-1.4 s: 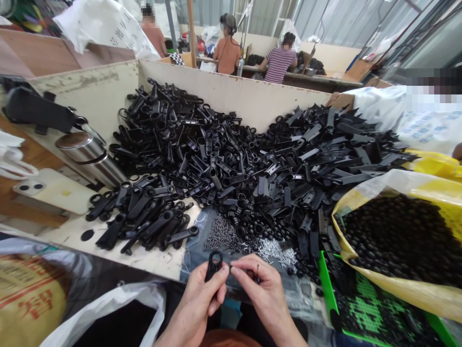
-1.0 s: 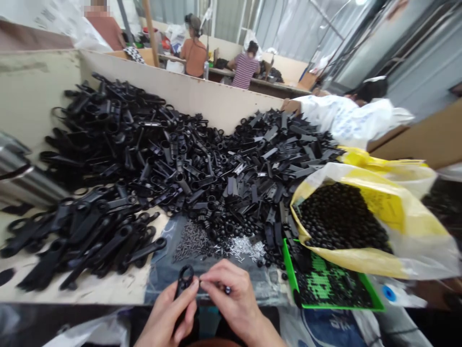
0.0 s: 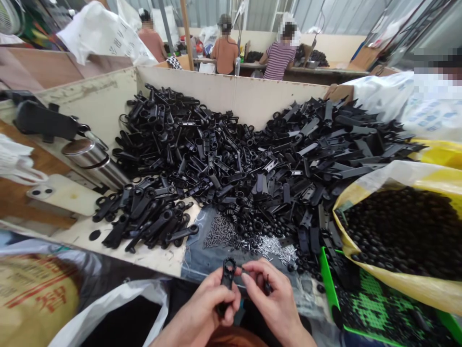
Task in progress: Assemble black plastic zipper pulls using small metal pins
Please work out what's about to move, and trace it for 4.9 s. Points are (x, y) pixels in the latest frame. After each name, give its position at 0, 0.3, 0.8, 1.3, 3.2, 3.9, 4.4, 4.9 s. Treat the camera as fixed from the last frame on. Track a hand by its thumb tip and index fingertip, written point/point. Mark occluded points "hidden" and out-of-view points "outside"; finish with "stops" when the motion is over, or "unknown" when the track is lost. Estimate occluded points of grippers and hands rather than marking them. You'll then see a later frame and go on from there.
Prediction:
black plastic zipper pull with ring end: (227, 276) (228, 274) (225, 277) (219, 275) (215, 269) (217, 266) (207, 262) (206, 260)
left hand: (237, 293)/(238, 276) (231, 298)/(219, 267) (229, 287)/(232, 285) (227, 276)/(227, 279) (223, 268)/(218, 262) (224, 266)/(222, 260) (214, 256)/(213, 254) (205, 258)/(211, 243)
right hand: (245, 275)/(241, 273) (236, 278)/(230, 273) (233, 286)/(227, 291) (236, 287)/(226, 271) (244, 292)/(232, 278) (275, 238)/(270, 232) (264, 209)/(261, 208) (268, 206)/(261, 201)

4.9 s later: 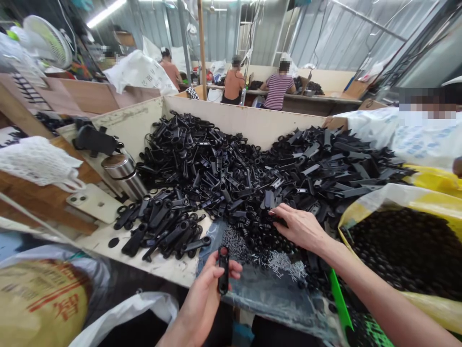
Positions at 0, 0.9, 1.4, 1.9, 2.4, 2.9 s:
black plastic zipper pull with ring end: (223, 269) (236, 247) (237, 248) (236, 254) (246, 269) (249, 260)
left hand: (223, 266)/(226, 252) (239, 254)/(234, 237) (243, 249)/(236, 241) (246, 256)/(237, 244) (244, 278)/(232, 245) (236, 276)/(242, 281)
right hand: (278, 220)/(271, 215) (253, 273)/(247, 266) (255, 272)/(247, 267) (246, 275)/(245, 265) (244, 270)/(249, 276) (245, 260)/(243, 264)

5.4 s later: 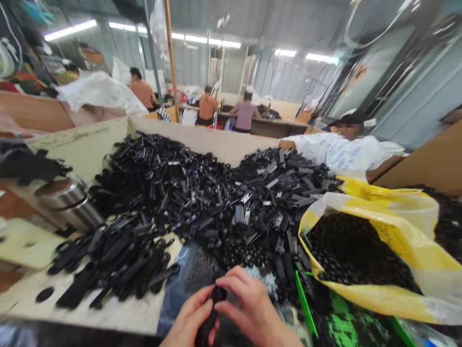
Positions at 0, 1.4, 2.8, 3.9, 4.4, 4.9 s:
black plastic zipper pull with ring end: (215, 303) (216, 332) (216, 338) (207, 321) (205, 338) (210, 289)
left hand: (216, 297)/(219, 292) (227, 335)/(231, 331) (220, 332)/(227, 331) (219, 330)/(214, 326) (217, 341)/(213, 342) (201, 296)/(205, 292)
right hand: (218, 307)/(215, 290) (232, 330)/(223, 321) (223, 329)/(220, 305) (213, 314)/(207, 303) (211, 334)/(205, 318) (222, 290)/(219, 298)

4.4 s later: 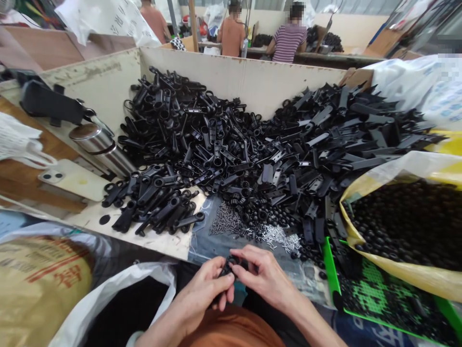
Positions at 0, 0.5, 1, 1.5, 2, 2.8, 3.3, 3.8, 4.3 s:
black plastic zipper pull with ring end: (227, 268) (231, 233) (209, 244) (211, 247) (214, 251) (213, 246) (219, 245) (213, 249) (212, 248)
left hand: (238, 274)/(233, 271) (222, 237)/(226, 235) (222, 242)/(220, 248) (227, 245)/(223, 250) (229, 250)/(227, 257) (231, 246)/(225, 251) (238, 257)/(224, 252) (233, 250)/(225, 252) (228, 247)/(223, 254)
right hand: (233, 267)/(227, 255) (243, 236)/(240, 242) (237, 234)/(235, 238) (233, 244)/(232, 249) (232, 253)/(230, 255) (300, 324)/(304, 338) (345, 316)/(339, 316) (298, 331)/(290, 327) (241, 234)/(238, 238)

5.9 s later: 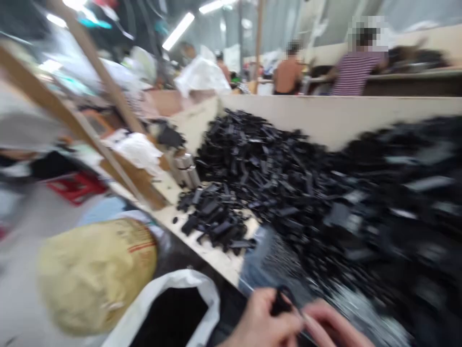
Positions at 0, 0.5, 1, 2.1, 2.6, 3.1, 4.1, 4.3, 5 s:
black plastic zipper pull with ring end: (280, 303) (283, 308) (287, 313) (294, 307) (290, 311) (286, 305) stops

